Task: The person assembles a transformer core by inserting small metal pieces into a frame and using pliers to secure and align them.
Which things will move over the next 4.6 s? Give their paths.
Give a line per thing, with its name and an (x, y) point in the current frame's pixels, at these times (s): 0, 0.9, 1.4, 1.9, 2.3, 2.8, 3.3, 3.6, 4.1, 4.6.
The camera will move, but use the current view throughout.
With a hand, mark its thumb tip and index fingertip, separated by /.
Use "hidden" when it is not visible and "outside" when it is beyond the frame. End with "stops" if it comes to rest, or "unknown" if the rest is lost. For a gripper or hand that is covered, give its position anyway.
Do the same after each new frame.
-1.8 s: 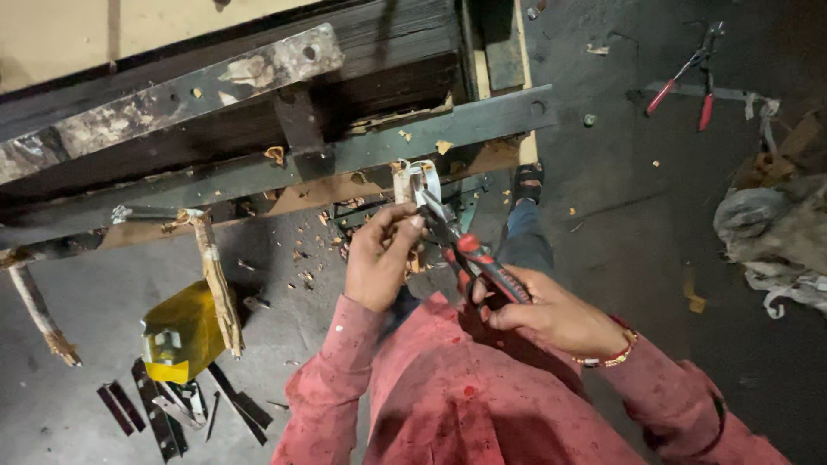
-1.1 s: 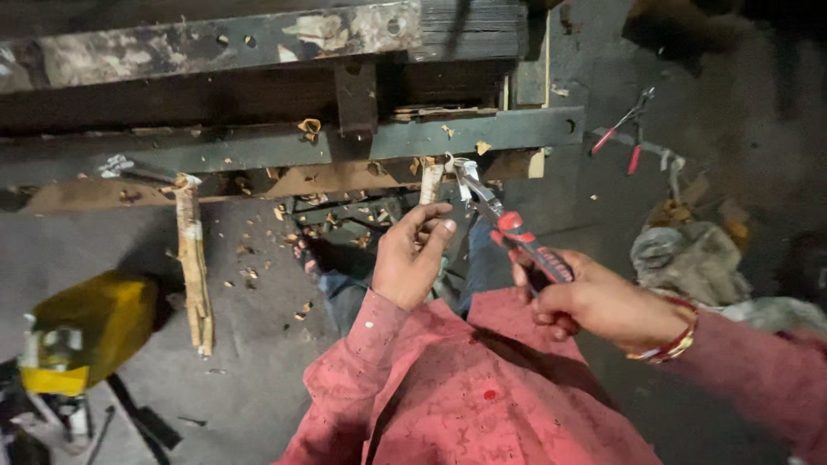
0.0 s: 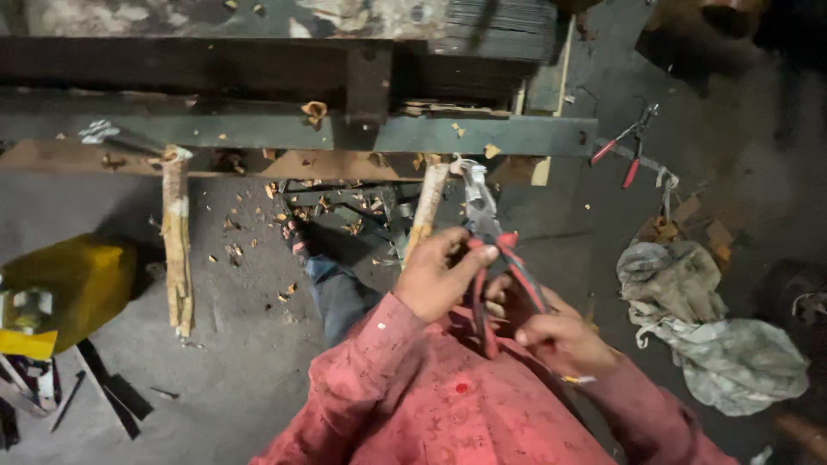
red and black combination pliers: (492, 253) (465, 244) (462, 251) (462, 252) (467, 251) (472, 247) (477, 254) (477, 250) stops
bent silver metal strips: (472, 180) (481, 187) (480, 185) (482, 188) (487, 182) (490, 176) (474, 185) stops
left hand: (492, 253)/(480, 261) (472, 249)/(460, 244) (464, 255)/(465, 263) (459, 258)/(464, 260) (464, 256)/(469, 263) (471, 254)/(478, 263) (466, 256)/(471, 276) (468, 254)/(474, 266) (460, 253)/(467, 280) (464, 256)/(479, 282)
right hand: (529, 338)/(494, 293) (485, 269)/(450, 259) (472, 276)/(451, 257) (474, 262)/(450, 259) (473, 262)/(448, 265) (473, 257)/(448, 266) (492, 264)/(488, 261) (498, 258)/(474, 266) (490, 261)/(482, 289) (492, 259)/(469, 279)

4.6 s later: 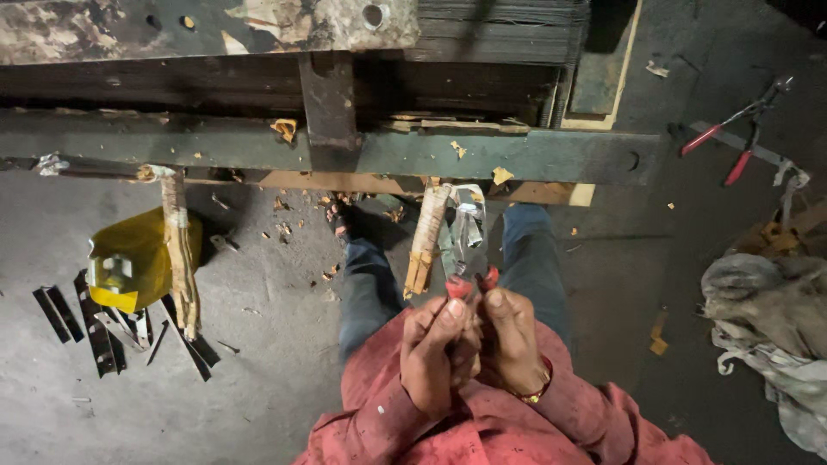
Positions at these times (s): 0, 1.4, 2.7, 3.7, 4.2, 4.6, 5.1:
red and black combination pliers: (473, 285) (492, 279) (475, 282) (493, 280) (522, 300) (518, 302) (514, 337)
bent silver metal strips: (467, 216) (473, 215) (467, 214) (465, 186) (465, 186) (460, 181) (468, 204)
left hand: (454, 302)/(470, 332) (490, 283)/(496, 306) (471, 294)/(486, 308) (485, 306)/(486, 299) (479, 335)/(468, 320) (438, 255)/(433, 249) (437, 228)/(464, 235)
right hand: (496, 297)/(469, 314) (513, 289)/(502, 298) (507, 284)/(475, 317) (512, 294)/(490, 293) (519, 372)/(513, 312) (547, 386)/(531, 304) (542, 437)/(500, 339)

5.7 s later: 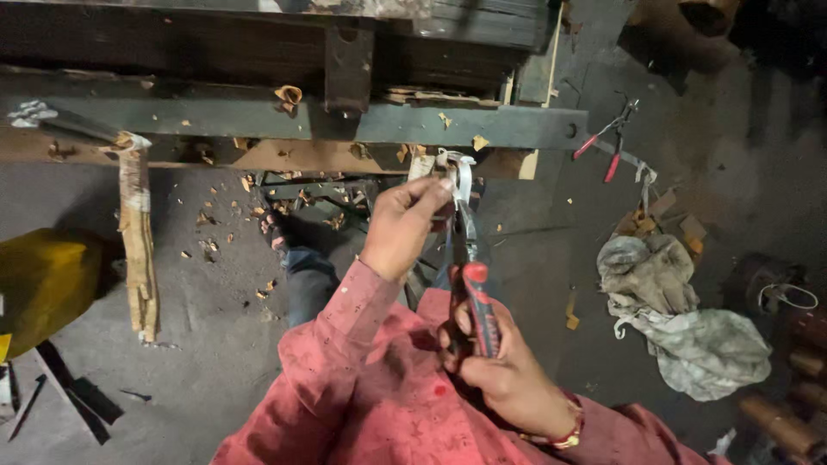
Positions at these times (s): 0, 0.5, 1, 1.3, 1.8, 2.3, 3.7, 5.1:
red and black combination pliers: (470, 282) (457, 291) (474, 293) (517, 286) (504, 283) (486, 265) (465, 265) (444, 250)
bent silver metal strips: (459, 177) (450, 184) (443, 172) (441, 172) (440, 181) (440, 177) (448, 178) (434, 174)
left hand: (446, 187)/(459, 190) (447, 202)/(446, 189) (443, 186)/(448, 200) (447, 190)/(456, 204) (448, 196)/(454, 214) (446, 209)/(440, 197) (428, 194)/(438, 187) (422, 187)/(438, 193)
right hand: (466, 373)/(467, 331) (443, 374)/(445, 339) (474, 373)/(468, 335) (510, 365)/(511, 338) (517, 354)/(510, 330) (506, 331)/(487, 295) (473, 324)/(462, 308) (444, 300)/(442, 281)

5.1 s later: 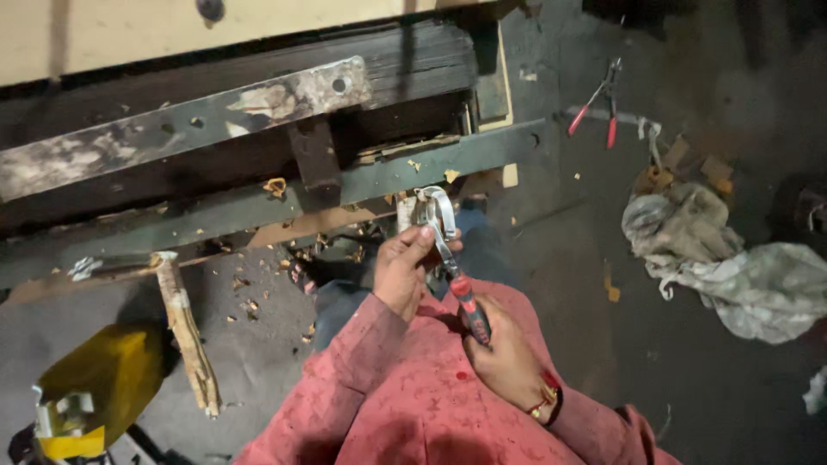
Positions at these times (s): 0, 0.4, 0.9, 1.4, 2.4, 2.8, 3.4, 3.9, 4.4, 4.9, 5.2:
red and black combination pliers: (460, 287) (478, 293) (518, 288) (509, 272) (497, 276) (492, 269) (479, 273) (485, 271) (481, 265) (477, 267) (460, 262)
bent silver metal strips: (437, 211) (436, 201) (431, 195) (453, 206) (467, 213) (462, 204) (467, 208) (456, 198) (458, 197) (456, 200) (443, 198)
left hand: (427, 232)/(444, 232) (428, 218)/(440, 211) (427, 210)/(432, 217) (426, 208)/(425, 194) (444, 204)/(439, 178) (448, 170)/(440, 161) (458, 183)/(452, 175) (426, 173)/(420, 166) (434, 192)/(428, 171) (439, 203)/(427, 173) (432, 207)/(419, 178)
right hand: (471, 335)/(465, 317) (493, 348)/(489, 327) (524, 344)/(519, 313) (533, 329)/(521, 310) (535, 332)/(497, 272) (529, 327)/(498, 288) (508, 337)/(488, 297) (510, 329)/(480, 296) (519, 317)/(474, 278) (514, 327)/(479, 287) (491, 321)/(470, 290)

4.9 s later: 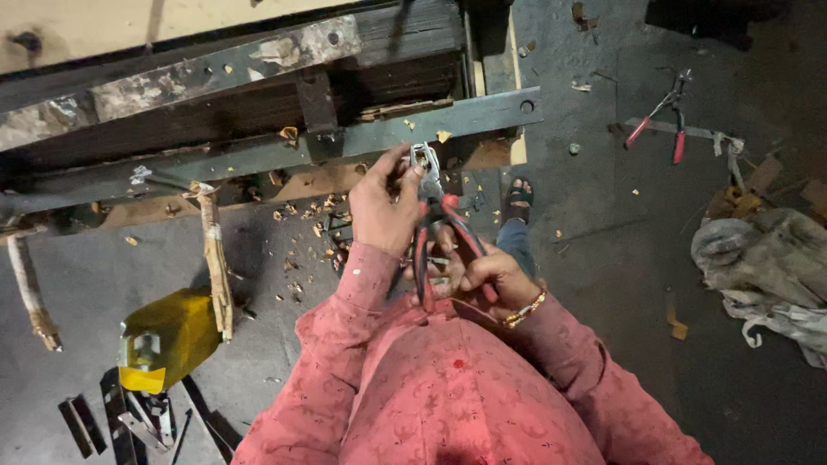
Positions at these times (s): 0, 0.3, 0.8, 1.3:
left hand: (415, 170)/(407, 144) (414, 178)/(406, 154) (416, 190)/(411, 175) (411, 191)/(409, 183)

